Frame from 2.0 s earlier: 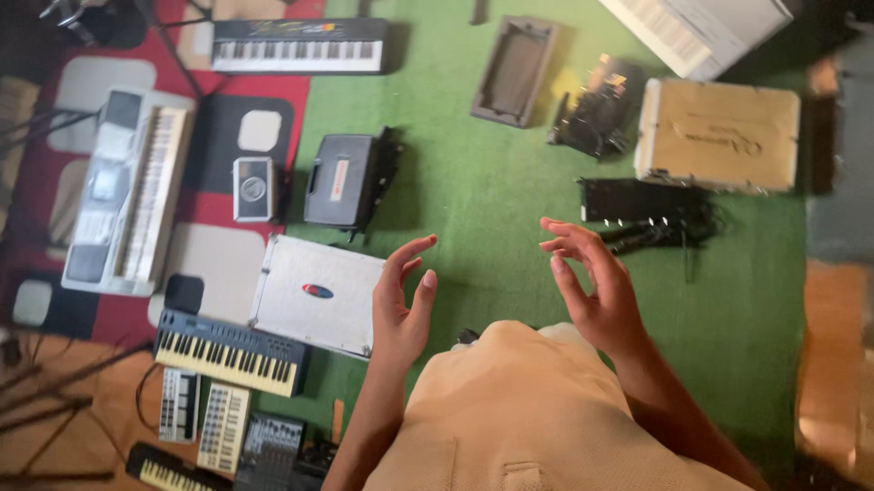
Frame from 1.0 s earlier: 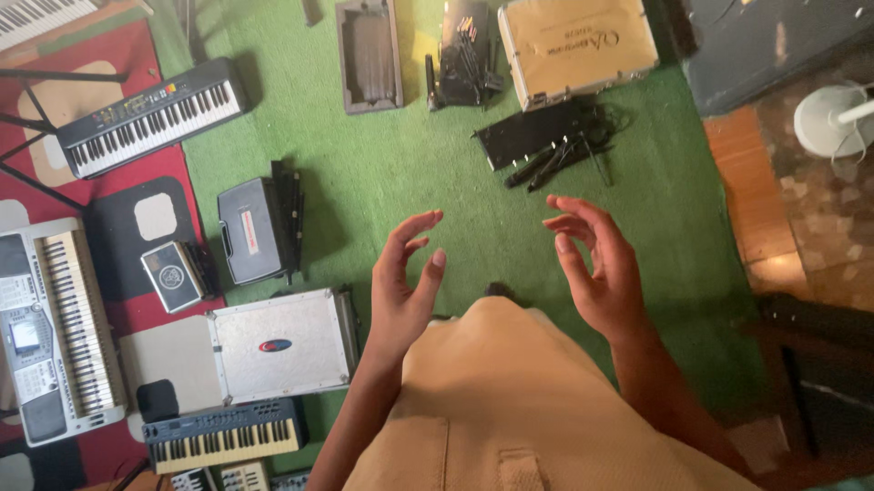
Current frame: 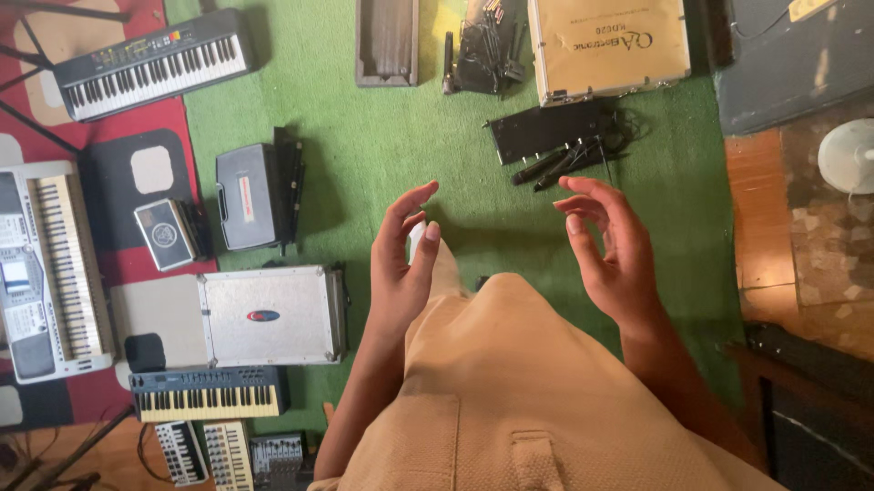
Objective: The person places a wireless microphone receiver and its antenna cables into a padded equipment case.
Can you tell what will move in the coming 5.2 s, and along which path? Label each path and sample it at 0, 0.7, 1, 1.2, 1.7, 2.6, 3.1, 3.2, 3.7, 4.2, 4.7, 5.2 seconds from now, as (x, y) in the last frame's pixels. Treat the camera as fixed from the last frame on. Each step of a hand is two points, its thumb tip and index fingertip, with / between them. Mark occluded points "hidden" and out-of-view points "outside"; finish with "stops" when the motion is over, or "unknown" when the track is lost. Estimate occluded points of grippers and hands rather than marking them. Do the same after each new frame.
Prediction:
left hand: (433, 225)/(428, 188) (290, 3)/outside outside outside outside outside outside outside outside outside outside outside
right hand: (570, 219)/(571, 184) (449, 10)/outside outside outside outside outside outside outside outside outside outside (542, 45)/(548, 40)

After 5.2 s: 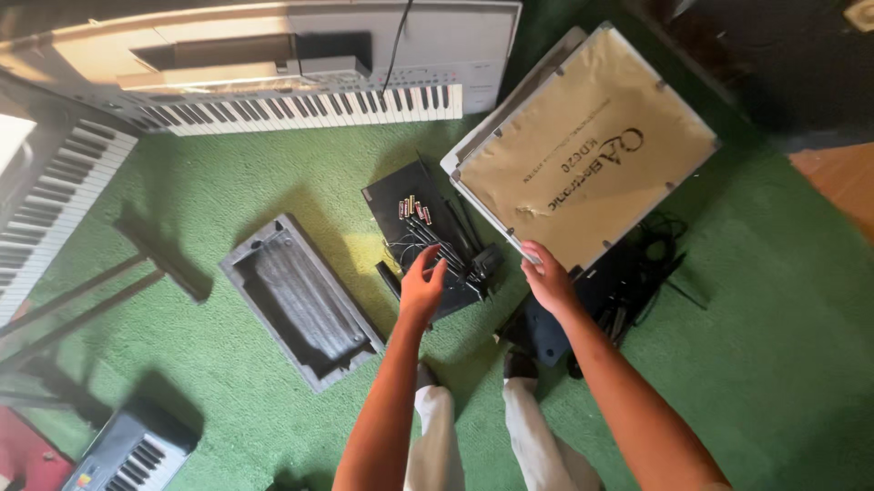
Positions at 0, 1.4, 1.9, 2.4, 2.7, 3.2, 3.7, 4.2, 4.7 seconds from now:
black wireless bodypack with antenna and cable: (486, 261) (481, 261) (483, 267) (481, 273) (475, 293) outside hidden hidden hidden
left hand: (447, 262)/(438, 246) (475, 266)/(469, 253) (471, 271)/(469, 260) (466, 284)/(467, 271) (464, 304)/(465, 290) (505, 462)/(495, 427) unknown
right hand: (524, 263)/(524, 246) (482, 271)/(485, 251) (483, 273)/(484, 257) (481, 295)/(483, 264) (478, 317)/(482, 281) (512, 469)/(518, 417) unknown

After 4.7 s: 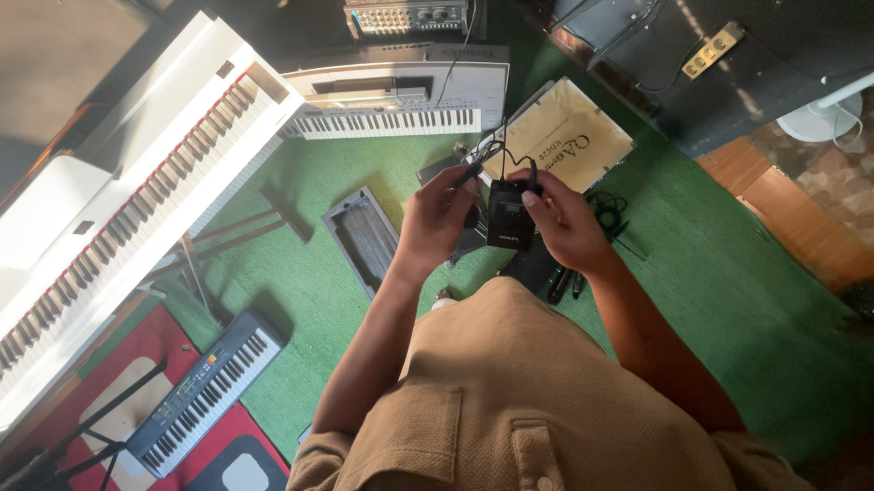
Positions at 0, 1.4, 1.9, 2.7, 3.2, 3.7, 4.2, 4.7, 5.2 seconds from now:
black wireless bodypack with antenna and cable: (511, 214) (519, 202) (538, 203) (532, 220) (527, 262) (568, 344) (643, 480) outside outside
left hand: (470, 187)/(473, 174) (489, 192)/(490, 173) (503, 188)/(514, 180) (488, 180)/(499, 187) (508, 211)/(526, 212) (575, 289)/(592, 293) (660, 432)/(682, 427) outside outside
right hand: (525, 197)/(509, 185) (540, 180)/(520, 164) (561, 171)/(548, 156) (553, 191)/(548, 159) (544, 258)/(568, 223) (589, 350)/(628, 323) outside/(721, 490) outside outside

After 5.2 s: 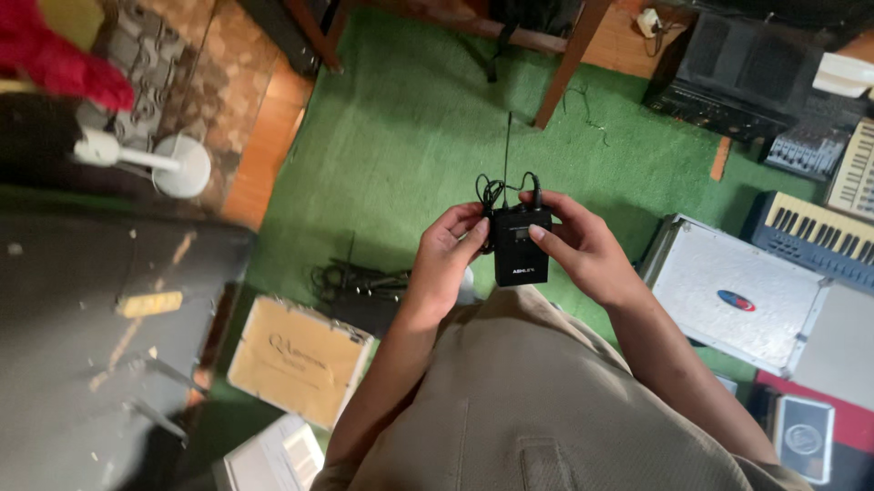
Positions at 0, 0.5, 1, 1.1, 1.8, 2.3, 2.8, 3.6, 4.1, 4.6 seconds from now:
black wireless bodypack with antenna and cable: (520, 247) (477, 184) (524, 103) (540, 82) outside outside outside outside outside outside
left hand: (483, 223)/(486, 209) (451, 158)/(455, 150) (494, 77)/(505, 64) (509, 53)/(522, 40) outside outside outside outside outside outside
right hand: (534, 231)/(525, 195) (492, 171)/(495, 142) (542, 91)/(544, 67) (558, 69)/(559, 45) outside outside outside outside outside outside

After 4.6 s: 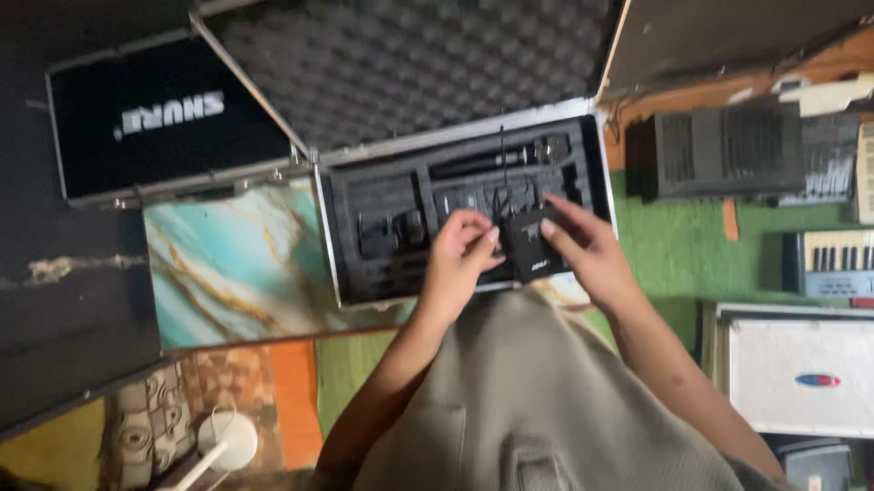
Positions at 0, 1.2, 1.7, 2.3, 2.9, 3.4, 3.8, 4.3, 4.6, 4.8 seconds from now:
black wireless bodypack with antenna and cable: (534, 244) (543, 180) (537, 179) (535, 189) (541, 194) (541, 192) stops
left hand: (493, 231)/(487, 223) (511, 198)/(511, 192) (499, 209)/(500, 205) (495, 217)/(490, 215) (490, 218)/(478, 216) (486, 210)/(484, 214) (484, 208)/(486, 215) (484, 215)/(471, 207) (481, 218)/(466, 186) (489, 222)/(488, 203)
right hand: (545, 227)/(544, 198) (537, 209)/(538, 151) (540, 205)/(526, 156) (539, 214)/(520, 170) (549, 205)/(526, 170) (541, 207)/(525, 169) (514, 224)/(508, 214) (519, 213)/(512, 205) (522, 207)/(515, 202) (523, 206)/(518, 200)

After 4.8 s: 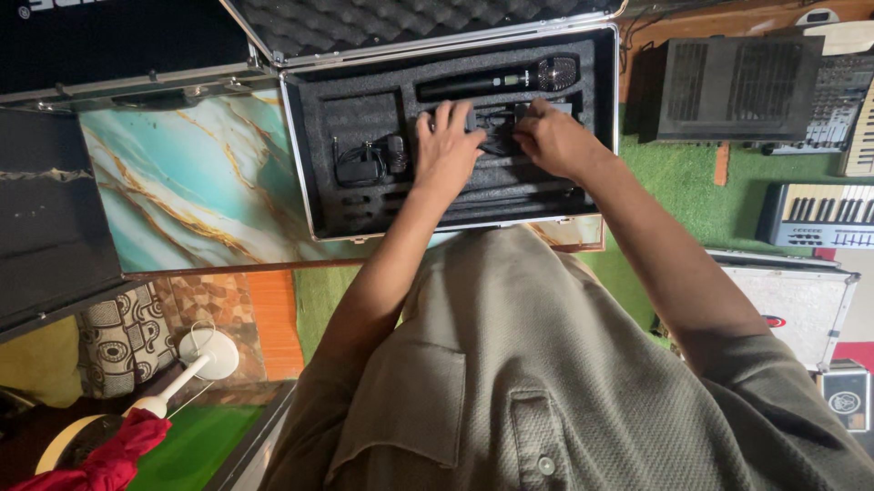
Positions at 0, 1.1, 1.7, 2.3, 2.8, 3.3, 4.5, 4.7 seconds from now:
left hand: (481, 156)/(482, 135) (476, 153)/(472, 148) (477, 152)/(471, 146) (477, 151)/(471, 148) (475, 148)/(470, 144) (476, 151)/(472, 143) (470, 150)/(468, 148) (470, 151)/(465, 147)
right hand: (521, 141)/(515, 133) (532, 152)/(536, 123) (545, 157)/(543, 146) (543, 158)/(539, 140) (561, 143)/(539, 111) (556, 152)/(546, 137) (523, 168)/(539, 160) (523, 167)/(541, 155)

